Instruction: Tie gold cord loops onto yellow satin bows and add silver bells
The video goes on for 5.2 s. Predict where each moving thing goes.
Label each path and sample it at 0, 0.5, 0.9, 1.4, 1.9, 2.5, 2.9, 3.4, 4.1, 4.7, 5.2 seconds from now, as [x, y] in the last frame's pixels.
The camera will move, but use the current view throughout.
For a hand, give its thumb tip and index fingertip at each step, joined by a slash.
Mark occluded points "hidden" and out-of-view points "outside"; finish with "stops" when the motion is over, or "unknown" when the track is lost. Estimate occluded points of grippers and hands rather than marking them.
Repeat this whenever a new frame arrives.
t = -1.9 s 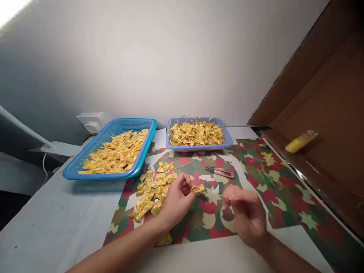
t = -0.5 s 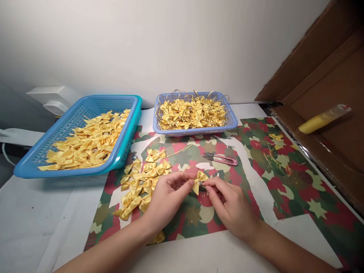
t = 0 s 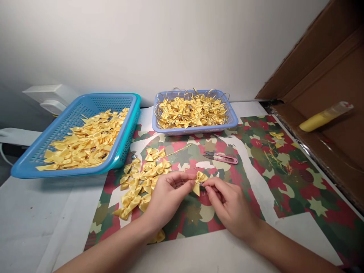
left hand: [197, 181]/[197, 180] [201, 186]/[198, 178] [200, 187]/[199, 179] [199, 187]/[202, 184] [202, 185]/[200, 179] [199, 178]/[196, 183] [201, 181]/[198, 185] [202, 183]/[199, 187] [200, 182]/[197, 185] [198, 182]/[196, 190] [199, 183]/[199, 182]
right hand: [210, 188]/[203, 191] [211, 187]/[206, 192] [210, 188]/[204, 193] [210, 189]/[204, 193] [210, 187]/[204, 191] [211, 187]/[206, 190] [211, 186]/[206, 191] [209, 184]/[206, 191] [209, 186]/[206, 192] [209, 191]/[203, 196] [209, 195]/[207, 197]

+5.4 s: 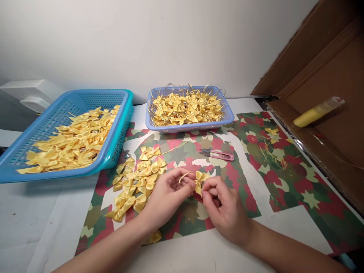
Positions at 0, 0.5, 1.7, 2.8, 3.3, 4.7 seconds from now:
left hand: [198, 183]/[196, 181] [197, 184]/[193, 183] [199, 185]/[194, 185] [199, 179]/[194, 186] [198, 178]/[195, 187] [196, 184]/[195, 193]
right hand: [207, 192]/[205, 196] [207, 194]/[207, 199] [208, 194]/[210, 199] [206, 192]/[211, 199] [207, 191]/[212, 198] [207, 196]/[211, 205]

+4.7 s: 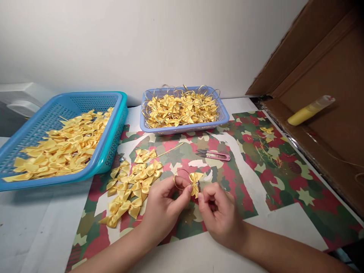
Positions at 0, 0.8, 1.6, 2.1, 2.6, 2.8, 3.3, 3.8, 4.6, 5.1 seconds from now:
yellow satin bow with gold cord and bell: [196, 183] [196, 180] [194, 181] [189, 188] [196, 183] [196, 183] [192, 182] [192, 182] [198, 190] [199, 192]
left hand: [192, 186]/[191, 196] [193, 183]/[191, 189] [192, 184]/[187, 191] [187, 189]/[185, 199] [190, 185]/[184, 194] [193, 186]/[184, 193] [191, 181]/[181, 190] [190, 180]/[180, 190] [187, 193]/[185, 199] [188, 191]/[186, 196]
right hand: [203, 198]/[207, 207] [199, 187]/[203, 195] [202, 187]/[203, 187] [196, 184]/[191, 192] [208, 171]/[203, 175] [209, 167]/[205, 170] [208, 173]/[204, 176] [202, 177]/[197, 179] [211, 170]/[206, 170] [208, 175]/[204, 176]

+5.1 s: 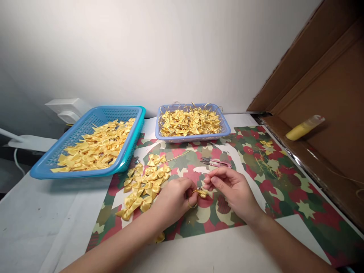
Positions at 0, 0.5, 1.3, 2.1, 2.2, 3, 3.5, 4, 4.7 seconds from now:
yellow satin bow with gold cord and bell: [202, 193] [201, 185] [190, 175] [200, 178] [202, 178] [197, 182] [193, 179] stops
left hand: [193, 194]/[191, 198] [200, 168]/[199, 186] [196, 175]/[196, 162] [199, 178]/[201, 181] [200, 178]/[201, 180] [200, 178]/[195, 180] [195, 168]/[193, 173] [197, 171]/[198, 175] [197, 173]/[196, 183]
right hand: [211, 177]/[208, 177] [204, 166]/[202, 168] [201, 166]/[197, 169] [198, 172]/[194, 167] [197, 178]/[196, 168] [203, 176]/[199, 179] [204, 181]/[203, 183] [197, 172]/[194, 174] [196, 172]/[198, 177]

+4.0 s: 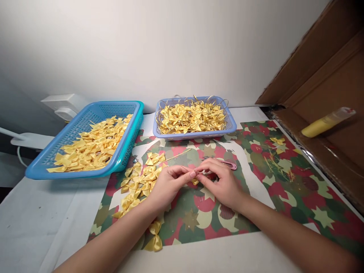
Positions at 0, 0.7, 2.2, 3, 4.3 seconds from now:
left hand: [198, 173]/[199, 177] [198, 175]/[197, 185] [196, 177]/[192, 184] [197, 183]/[195, 188] [199, 183]/[188, 177]

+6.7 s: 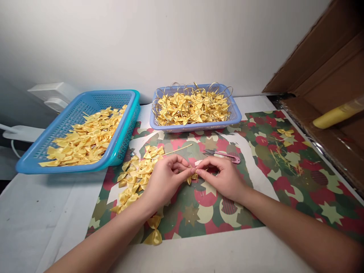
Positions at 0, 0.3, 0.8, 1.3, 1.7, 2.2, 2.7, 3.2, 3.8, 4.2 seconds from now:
yellow satin bow with gold cord and bell: [192, 178] [193, 178] [191, 176] [196, 180] [197, 181] [199, 185] [197, 186] [195, 185] [194, 183] [192, 179]
left hand: [198, 168]/[190, 169] [197, 169]/[196, 170] [198, 174]/[198, 176] [195, 174]/[196, 177] [198, 173]/[192, 172] [197, 172]/[189, 175] [198, 174]/[191, 177] [199, 174]/[192, 177] [198, 175]/[192, 177] [200, 176]/[196, 175]

